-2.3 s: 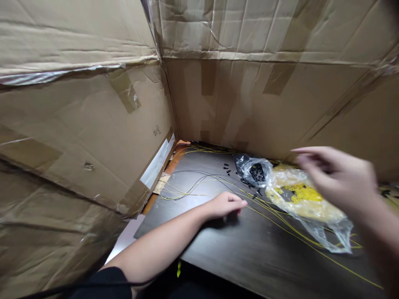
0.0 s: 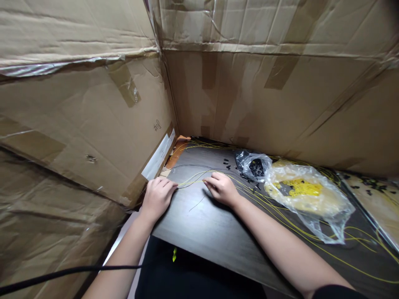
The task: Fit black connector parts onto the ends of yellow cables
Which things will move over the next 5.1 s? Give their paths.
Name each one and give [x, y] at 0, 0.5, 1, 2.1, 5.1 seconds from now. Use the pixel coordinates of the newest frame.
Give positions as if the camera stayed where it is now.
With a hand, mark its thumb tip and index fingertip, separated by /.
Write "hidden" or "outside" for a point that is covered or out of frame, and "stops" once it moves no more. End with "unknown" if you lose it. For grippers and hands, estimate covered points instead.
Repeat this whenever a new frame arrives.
thin yellow cable: [252, 195] [250, 194] [254, 155] [250, 173] [395, 209]
left hand: [176, 187]/[177, 188] [174, 185]/[175, 186] [173, 184]/[173, 185] [243, 186]/[242, 199] [199, 175]/[196, 182]
right hand: [206, 183]/[203, 183] [223, 179]/[219, 180] [265, 157]/[256, 159] [254, 171]/[250, 163] outside

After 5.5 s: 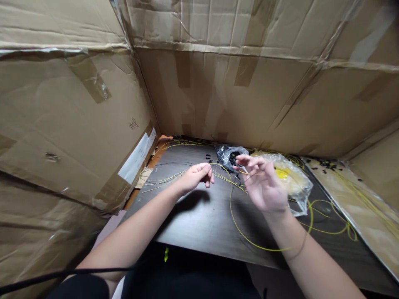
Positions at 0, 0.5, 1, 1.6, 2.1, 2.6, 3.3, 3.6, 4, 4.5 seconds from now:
thin yellow cable: [262, 248] [267, 266] [265, 267] [261, 267] [260, 268] [259, 267] [254, 269] [253, 267] [251, 266] [247, 267]
left hand: [213, 166]/[209, 177] [216, 178]/[218, 190] [214, 179]/[224, 196] [216, 192]/[228, 204] [222, 202]/[220, 199] [221, 193]/[218, 196] [220, 208]/[216, 209] [220, 192]/[217, 196] [219, 190]/[215, 194] [220, 191]/[219, 188]
right hand: [269, 161]/[251, 167] [255, 176]/[238, 162] [245, 196]/[230, 173] [238, 200]/[227, 175] unknown

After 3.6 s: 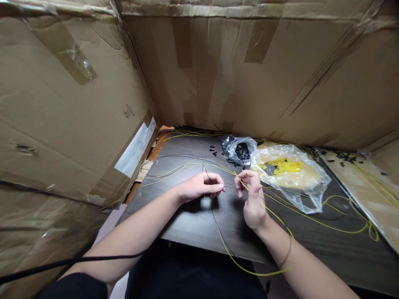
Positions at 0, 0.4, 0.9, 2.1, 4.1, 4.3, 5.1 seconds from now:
thin yellow cable: [265, 275] [262, 273] [257, 272] [241, 272] [231, 253] [230, 253] [278, 145]
left hand: [226, 189]/[223, 191] [226, 186]/[220, 189] [226, 187]/[224, 183] [222, 182]/[225, 167] [213, 173]/[212, 174] [211, 171]/[211, 173] [185, 153]/[186, 155]
right hand: [257, 186]/[238, 178] [248, 178]/[238, 195] [245, 173]/[236, 190] [237, 174]/[233, 188] unknown

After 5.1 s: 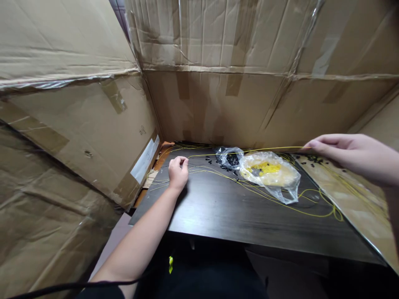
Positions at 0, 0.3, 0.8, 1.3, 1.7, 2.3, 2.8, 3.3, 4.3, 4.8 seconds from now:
thin yellow cable: [256, 149] [213, 163] [256, 189] [255, 188] [255, 188] [255, 190] [255, 190] [256, 190] [261, 195] [255, 189]
left hand: [187, 160]/[187, 162] [195, 165]/[196, 167] [210, 178]/[211, 179] [214, 178]/[213, 178] [216, 176]/[214, 177] [213, 173]/[210, 173] [214, 174]/[212, 175] [214, 176]/[214, 176] [218, 180]/[217, 178] [214, 177]/[213, 179]

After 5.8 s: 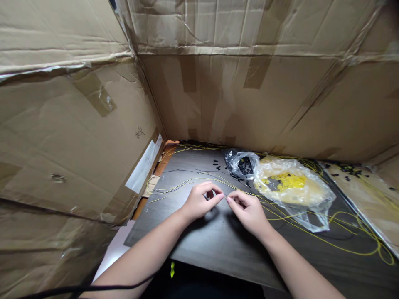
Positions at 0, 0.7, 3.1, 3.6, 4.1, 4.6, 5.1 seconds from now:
thin yellow cable: [278, 218] [279, 219] [265, 224] [288, 221] [273, 220] [270, 222] [270, 222]

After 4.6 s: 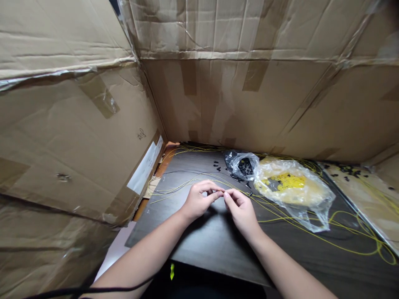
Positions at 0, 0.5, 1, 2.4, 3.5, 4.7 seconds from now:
thin yellow cable: [271, 221] [271, 221] [270, 222] [244, 233] [244, 245] [244, 239]
left hand: [224, 193]/[225, 193] [221, 191]/[222, 192] [223, 193]/[225, 192] [222, 192]/[219, 194] [227, 208]/[224, 208] [224, 199]/[220, 200]
right hand: [224, 193]/[222, 200] [225, 194]/[224, 195] [226, 194]/[225, 196] [255, 167]/[254, 167] [251, 170]/[248, 171] [224, 169]/[221, 169]

